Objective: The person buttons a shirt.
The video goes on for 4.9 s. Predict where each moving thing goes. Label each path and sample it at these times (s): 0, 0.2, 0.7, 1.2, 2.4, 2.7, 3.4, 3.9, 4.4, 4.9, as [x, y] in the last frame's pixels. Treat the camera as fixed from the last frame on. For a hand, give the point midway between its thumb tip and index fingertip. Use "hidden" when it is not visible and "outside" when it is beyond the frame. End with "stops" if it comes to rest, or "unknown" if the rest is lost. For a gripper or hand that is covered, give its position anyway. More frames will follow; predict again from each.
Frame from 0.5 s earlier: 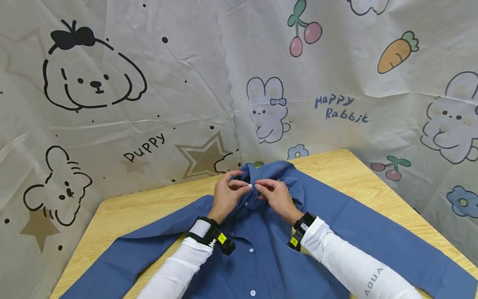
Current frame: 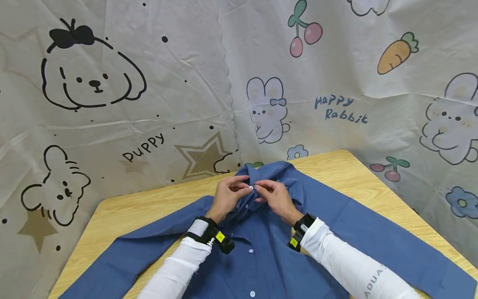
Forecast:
left hand: [245, 181] [245, 184] [247, 189] [246, 190] [246, 193] [245, 195] stops
right hand: [249, 184] [248, 185] [249, 189] [249, 191] [248, 199] stops

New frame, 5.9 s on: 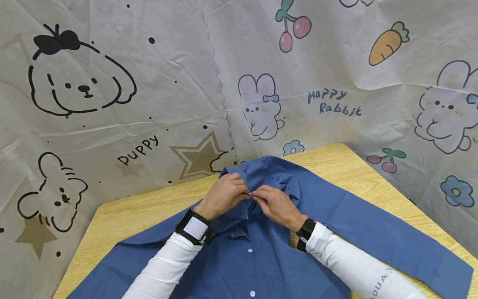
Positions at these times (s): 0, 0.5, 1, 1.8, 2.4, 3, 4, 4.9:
left hand: [245, 194] [244, 192] [243, 189] [241, 188] [238, 188] [234, 186] [217, 189] [227, 194]
right hand: [246, 196] [248, 195] [246, 195] [246, 190] [242, 188] [239, 191] [238, 188] [227, 197]

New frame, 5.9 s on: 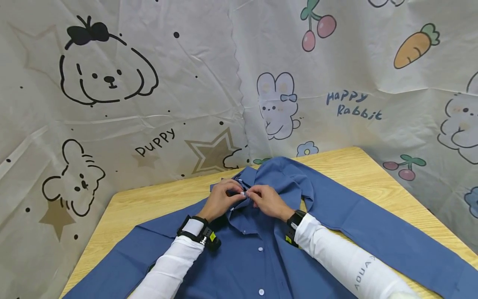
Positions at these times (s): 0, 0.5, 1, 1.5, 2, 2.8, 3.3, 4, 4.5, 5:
left hand: [239, 193] [234, 186] [231, 177] [230, 171] [244, 178] [253, 188] [253, 192] [249, 197] stops
right hand: [241, 194] [245, 199] [255, 200] [253, 186] [254, 180] [251, 188] [250, 191] [250, 197] stops

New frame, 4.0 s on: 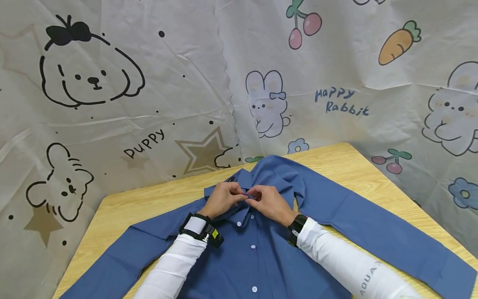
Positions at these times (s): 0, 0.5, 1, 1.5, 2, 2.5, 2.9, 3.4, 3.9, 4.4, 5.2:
left hand: [240, 196] [239, 194] [239, 193] [240, 192] [241, 194] [240, 191] [238, 191] [236, 191] [231, 186] [237, 208] [230, 212]
right hand: [241, 196] [241, 194] [241, 194] [243, 192] [244, 192] [242, 193] [242, 192] [241, 193] [243, 188] [252, 191] [249, 208]

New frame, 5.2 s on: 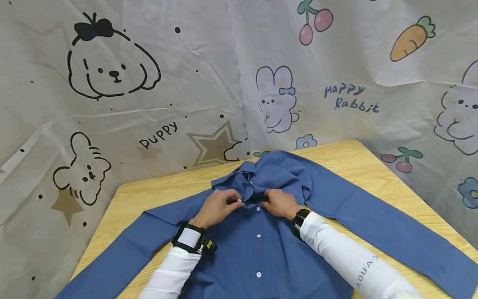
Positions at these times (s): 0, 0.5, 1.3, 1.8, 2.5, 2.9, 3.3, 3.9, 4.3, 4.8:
left hand: [238, 203] [232, 199] [239, 178] [255, 185] [254, 179] [257, 182] [257, 185] [259, 186] [257, 192] [256, 193]
right hand: [256, 200] [254, 198] [273, 180] [266, 182] [259, 184] [257, 187] [257, 189] stops

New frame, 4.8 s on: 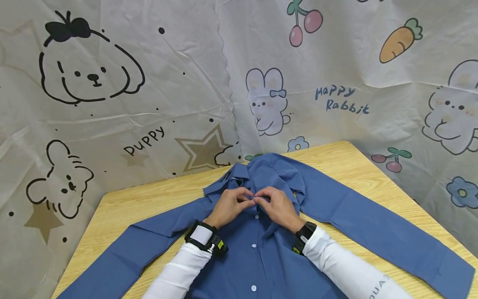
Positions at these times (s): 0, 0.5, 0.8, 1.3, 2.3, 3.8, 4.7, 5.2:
left hand: [249, 199] [248, 200] [248, 200] [249, 199] [248, 197] [248, 197] [247, 194] [237, 186]

